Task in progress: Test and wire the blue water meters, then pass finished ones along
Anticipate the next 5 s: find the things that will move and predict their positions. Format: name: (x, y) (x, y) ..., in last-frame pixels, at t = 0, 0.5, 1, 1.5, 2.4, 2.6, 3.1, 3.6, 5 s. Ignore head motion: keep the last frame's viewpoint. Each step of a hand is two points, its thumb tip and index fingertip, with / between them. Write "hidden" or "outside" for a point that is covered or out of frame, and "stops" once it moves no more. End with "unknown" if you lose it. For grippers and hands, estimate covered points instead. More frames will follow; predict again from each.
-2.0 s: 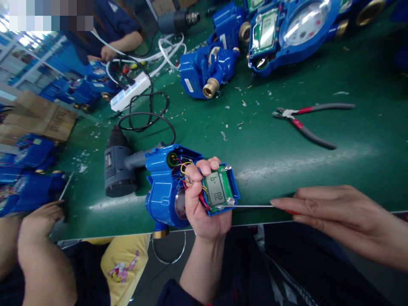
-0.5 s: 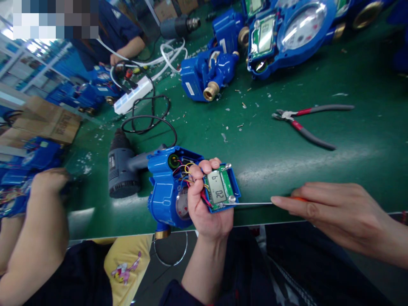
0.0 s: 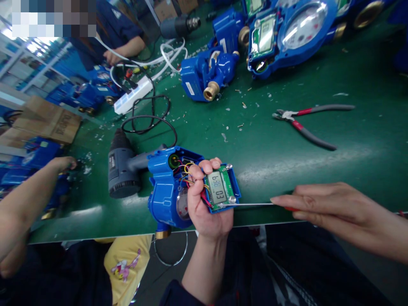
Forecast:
LCD circuit board in blue tray: (220, 188) (219, 187) (219, 188) (218, 187) (221, 187) (220, 185) (217, 188) (216, 196) (214, 197)
orange-handled screwdriver: (283, 202) (282, 201) (280, 204) (278, 209) (277, 203) (285, 192) (240, 150) stops
red and grey cutting pliers: (306, 122) (306, 122) (306, 122) (306, 122) (306, 122) (306, 122) (295, 118) (307, 120) (225, 197)

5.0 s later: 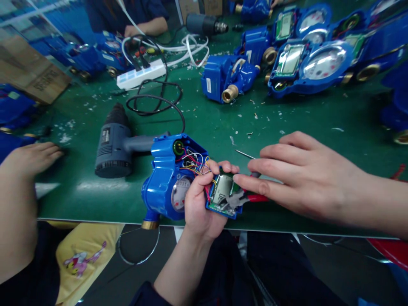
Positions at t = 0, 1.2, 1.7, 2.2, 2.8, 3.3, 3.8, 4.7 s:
LCD circuit board in blue tray: (224, 194) (224, 192) (226, 189) (223, 192) (224, 203) (229, 206) (233, 199) (234, 189)
red and grey cutting pliers: (254, 193) (256, 192) (257, 192) (268, 190) (284, 186) (302, 158) (315, 138) (291, 137)
left hand: (213, 172)/(215, 174) (213, 171)/(215, 173) (198, 172)/(218, 163) (235, 219)/(223, 173) (226, 228)/(222, 182) (230, 234)/(229, 186) (234, 240)/(225, 164) (248, 223)/(218, 162)
right hand: (260, 186)/(241, 179) (260, 185)/(241, 178) (260, 184)/(240, 178) (270, 180)/(246, 178) (276, 184)/(247, 179) unknown

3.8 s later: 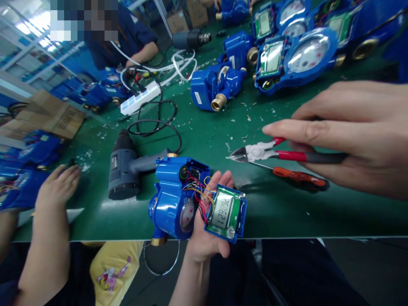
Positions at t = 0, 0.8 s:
LCD circuit board in blue tray: (226, 212) (226, 202)
red and grey cutting pliers: (284, 150) (287, 134)
left hand: (226, 256)/(218, 176) (241, 237)/(209, 176)
right hand: (295, 160)/(268, 135) (280, 144)/(280, 125)

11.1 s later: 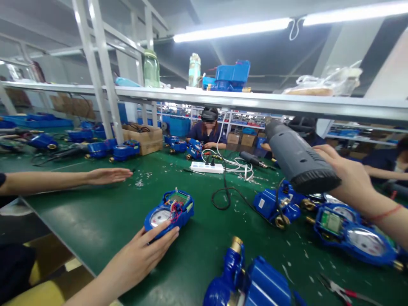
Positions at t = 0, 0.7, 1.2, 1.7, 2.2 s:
grey heat gun with black cord: (300, 157) (197, 194) (190, 188) stops
left hand: (153, 257)/(175, 239) (161, 253)/(175, 243) (146, 253)/(172, 243) (156, 257)/(172, 246) (147, 246)/(167, 246)
right hand: (299, 166)/(295, 156) (202, 196)/(200, 190) (206, 192)/(203, 184) (224, 204)/(223, 196) outside/(297, 278)

